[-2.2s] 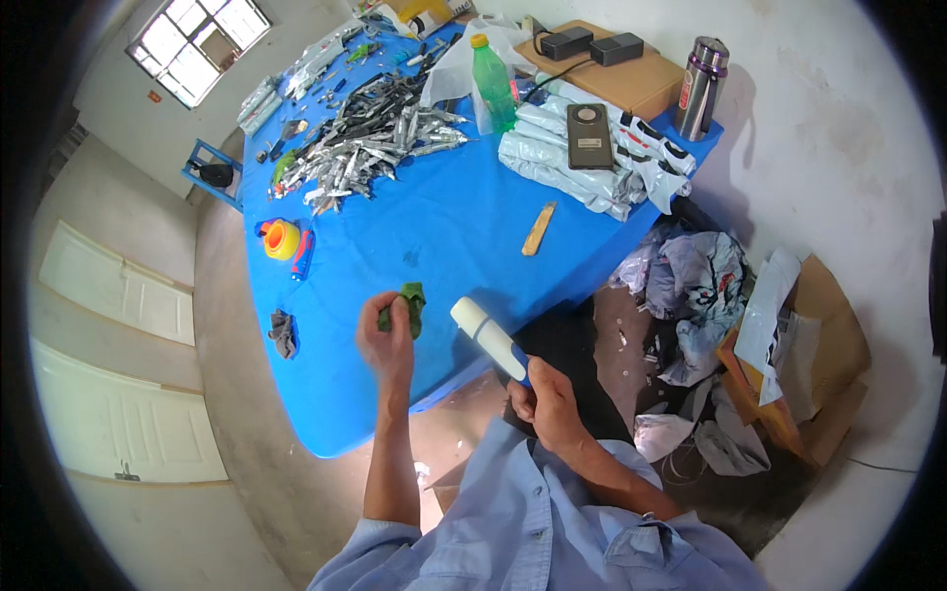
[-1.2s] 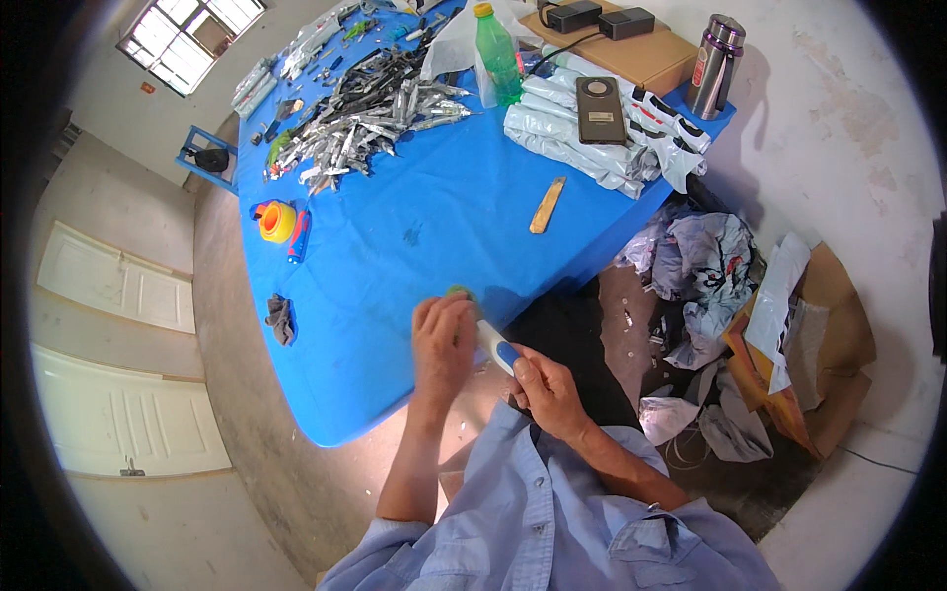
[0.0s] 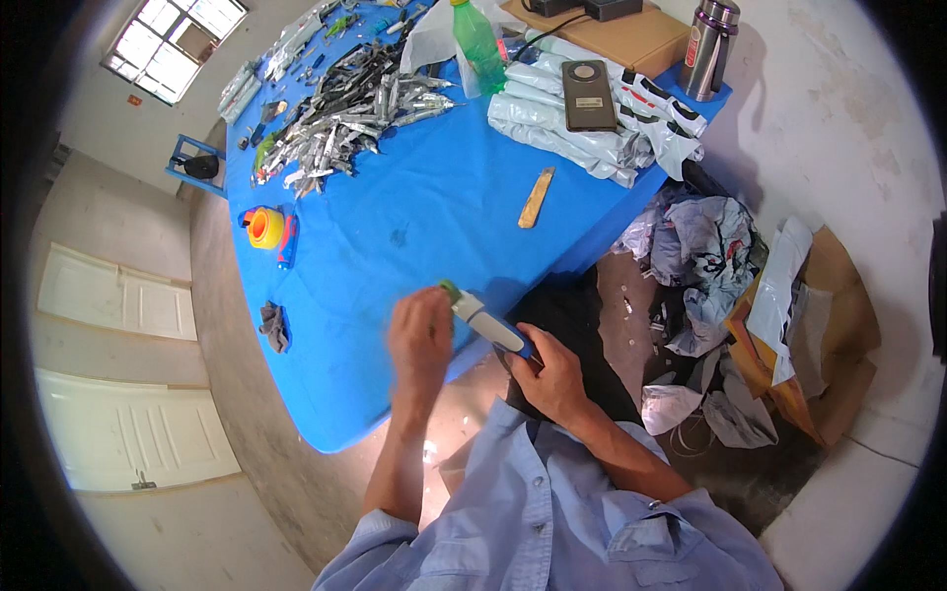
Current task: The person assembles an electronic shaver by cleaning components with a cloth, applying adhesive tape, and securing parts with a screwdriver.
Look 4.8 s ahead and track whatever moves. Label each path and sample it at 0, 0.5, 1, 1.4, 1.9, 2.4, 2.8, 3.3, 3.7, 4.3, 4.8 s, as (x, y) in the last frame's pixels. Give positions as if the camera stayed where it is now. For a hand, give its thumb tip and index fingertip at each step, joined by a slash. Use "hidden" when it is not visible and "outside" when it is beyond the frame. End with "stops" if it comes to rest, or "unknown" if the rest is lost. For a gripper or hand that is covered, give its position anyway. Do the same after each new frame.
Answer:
green cleaning cloth: (447, 291) (465, 299) (490, 311) (409, 309) (451, 329) (358, 327) stops
white and blue device handle: (496, 329) (495, 332) (496, 324) (498, 326) (492, 297) (431, 316) outside hidden hidden hidden hidden
left hand: (450, 311)/(450, 300) (469, 312)/(470, 305) (484, 325)/(484, 320) (403, 297)/(409, 300) (435, 320)/(438, 318) (350, 332)/(355, 336) (353, 334)/(357, 339) (348, 337)/(352, 341) stops
right hand: (511, 356)/(521, 329) (513, 354)/(520, 329) (516, 353)/(522, 330) (532, 347)/(528, 331) (487, 300)/(481, 292) (407, 263)/(405, 278) (327, 176)/(342, 195) (465, 293)/(474, 294) stops

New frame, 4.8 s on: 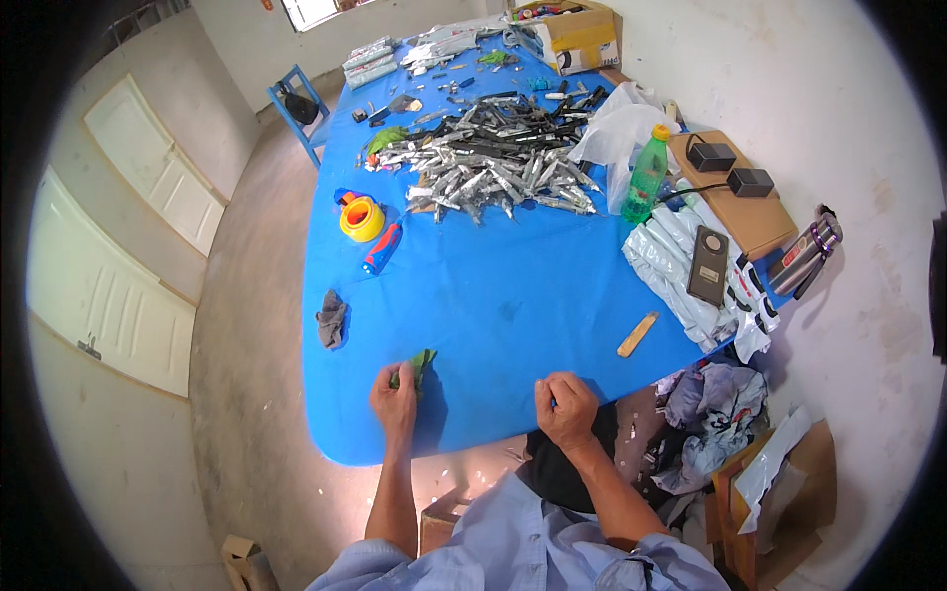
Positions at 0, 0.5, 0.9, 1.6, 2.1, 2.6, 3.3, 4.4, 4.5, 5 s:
green cleaning cloth: (419, 366) (381, 364) (345, 367) (348, 378) stops
left hand: (406, 363)/(407, 367) (366, 362)/(368, 363) (343, 371)/(337, 366) (397, 352)/(399, 347) (401, 291)/(397, 284) (402, 294)/(399, 285) (402, 289)/(398, 283) (411, 290)/(407, 285) stops
right hand: (543, 382)/(548, 389) (542, 384)/(551, 394) (534, 385)/(544, 392) (534, 389)/(544, 397) (544, 397)/(554, 405) (570, 411)/(572, 417) (553, 399)/(559, 405) (569, 401)/(565, 408) (569, 399)/(565, 405) (566, 341)/(566, 327)

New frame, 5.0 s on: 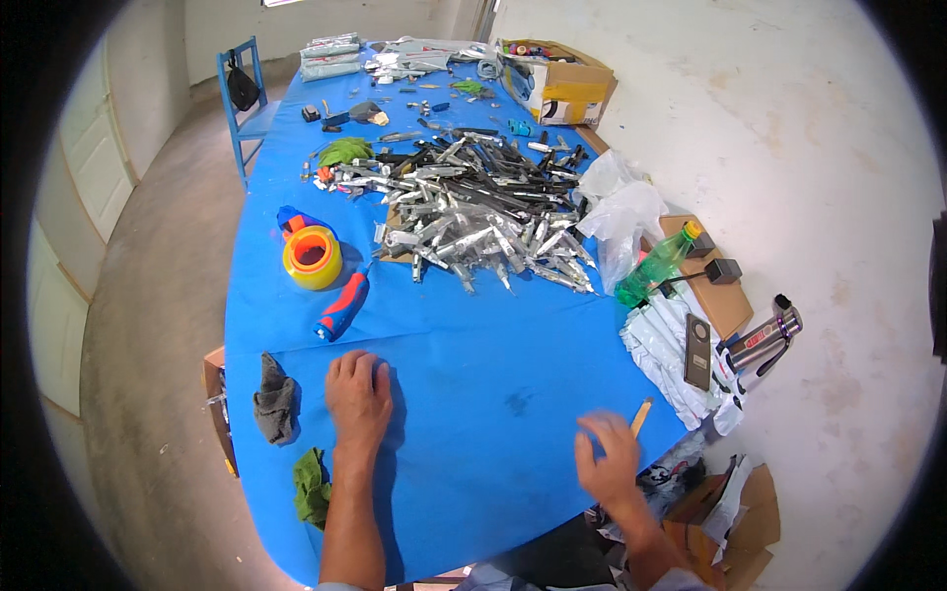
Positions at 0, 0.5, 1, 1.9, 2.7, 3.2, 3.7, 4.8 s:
black device core with metal tip: hidden (506, 192) (509, 202) (389, 371) (390, 376) (394, 378) (396, 380) (405, 378)
left hand: (380, 368)/(375, 362) (382, 373)/(374, 364) (383, 375)/(375, 365) (365, 358)/(378, 358) (363, 356)/(374, 365) (353, 354)/(367, 355) (358, 354)/(360, 348) (378, 358)/(378, 360)
right hand: (581, 434)/(582, 421) (539, 224)/(537, 216) (541, 229)/(544, 224) (414, 405)/(405, 384) (411, 415)/(402, 382) (413, 413)/(404, 379) (413, 409)/(404, 377) (426, 397)/(410, 395)

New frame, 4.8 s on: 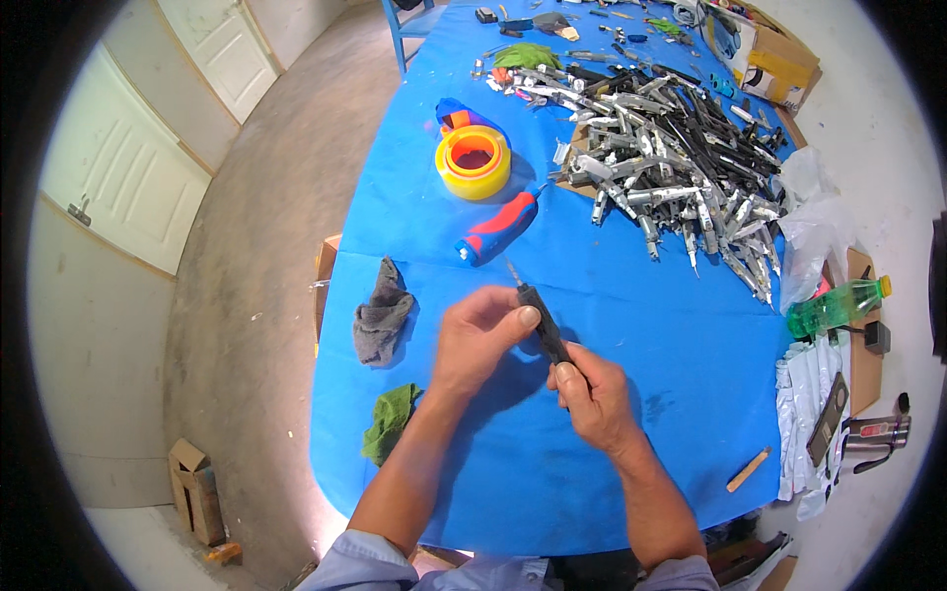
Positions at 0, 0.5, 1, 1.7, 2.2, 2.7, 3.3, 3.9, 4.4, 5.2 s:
green cleaning cloth: (389, 423) (389, 423) (389, 423) (377, 390) (622, 530) (622, 502) (614, 522) (622, 522) (617, 496) (616, 545)
black device core with metal tip: (550, 338) (608, 347) (593, 537) (596, 523) (599, 523) (596, 526) (593, 534) (598, 533) stops
left hand: (527, 305)/(525, 305) (532, 310)/(529, 304) (536, 341)/(536, 320) (378, 407)/(368, 381) (603, 544)/(615, 538) (609, 504)/(609, 502) (597, 528)/(600, 523) (611, 529)/(606, 531) (612, 493)/(597, 492) (604, 550)/(605, 551)
right hand: (565, 366)/(547, 355) (604, 390)/(608, 359) (588, 554)/(594, 539) (596, 544)/(583, 538) (591, 545)/(577, 545) (590, 548)/(578, 548) (590, 550)/(577, 549) (605, 549)/(583, 544) (607, 551)/(589, 549) (596, 556)/(589, 548)

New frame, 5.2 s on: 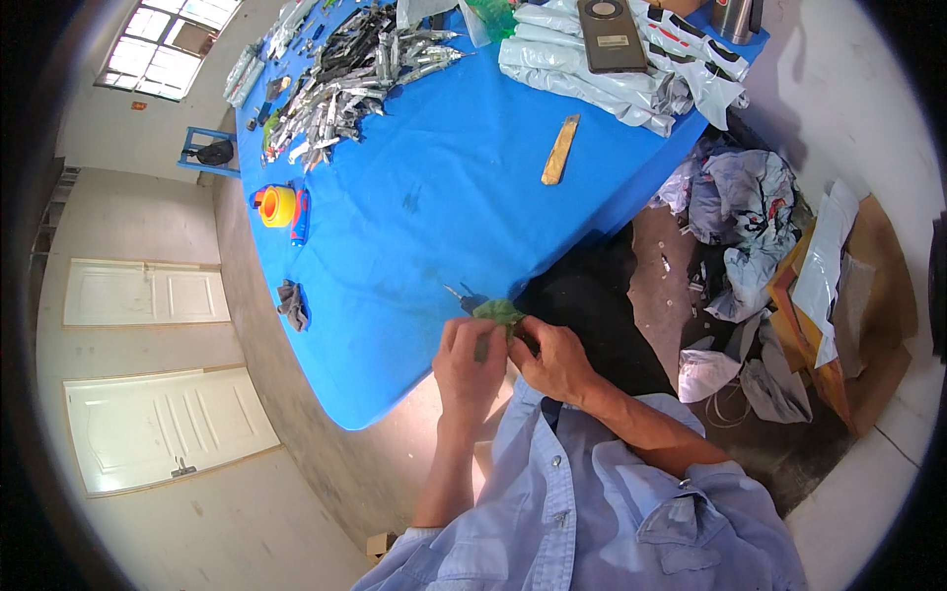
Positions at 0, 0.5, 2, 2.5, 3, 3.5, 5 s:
green cleaning cloth: (496, 316) (473, 296) (475, 292) (473, 308) (476, 300) (444, 306) (483, 283)
black device core with metal tip: (503, 325) (501, 329) (500, 330) (503, 334) (503, 337) (498, 329) (525, 316)
left hand: (495, 329)/(487, 328) (460, 296)/(454, 303) (463, 295)/(455, 299) (470, 320)/(462, 321) (475, 311)/(469, 314) (442, 309)/(434, 313) (486, 296)/(479, 303)
right hand: (508, 340)/(514, 340) (507, 345)/(518, 343) (507, 351)/(514, 337) (505, 350)/(512, 334) (505, 354)/(509, 335) (506, 349)/(510, 335) (530, 331)/(530, 321)

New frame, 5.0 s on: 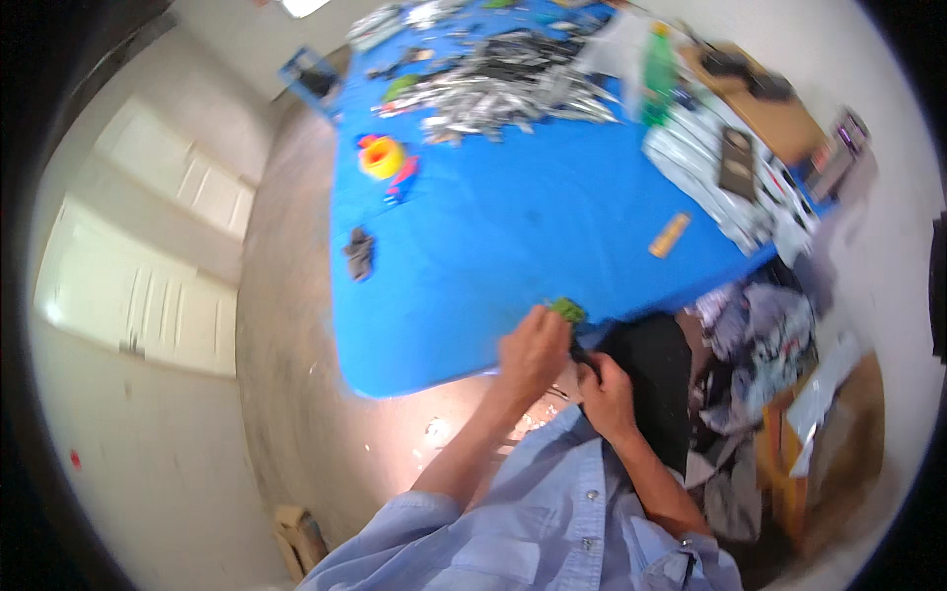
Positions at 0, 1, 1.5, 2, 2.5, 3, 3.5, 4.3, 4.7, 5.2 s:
green cleaning cloth: (564, 313) (512, 284) (513, 284) (514, 284) (506, 291) (503, 301) (577, 338) (549, 346) (563, 351) (565, 380)
black device core with metal tip: (580, 356) (636, 314) (625, 325) (608, 333) (574, 345) (565, 351) (561, 344) (561, 355) (559, 349) (565, 348)
left hand: (561, 325)/(553, 328) (509, 291)/(497, 297) (508, 294)/(499, 299) (510, 295)/(500, 298) (497, 302)/(490, 301) (493, 304)/(488, 303) (566, 355)/(564, 351) (533, 360)/(530, 358) (559, 374)/(558, 367) (551, 402)/(550, 397)
right hand: (582, 369)/(581, 362) (645, 326)/(637, 330) (636, 338)/(627, 336) (621, 339)/(607, 332) (580, 359)/(569, 354) (571, 366)/(559, 359) (573, 363)/(559, 357) (573, 367)/(559, 362) (571, 367)/(557, 362) (579, 362)/(566, 360)

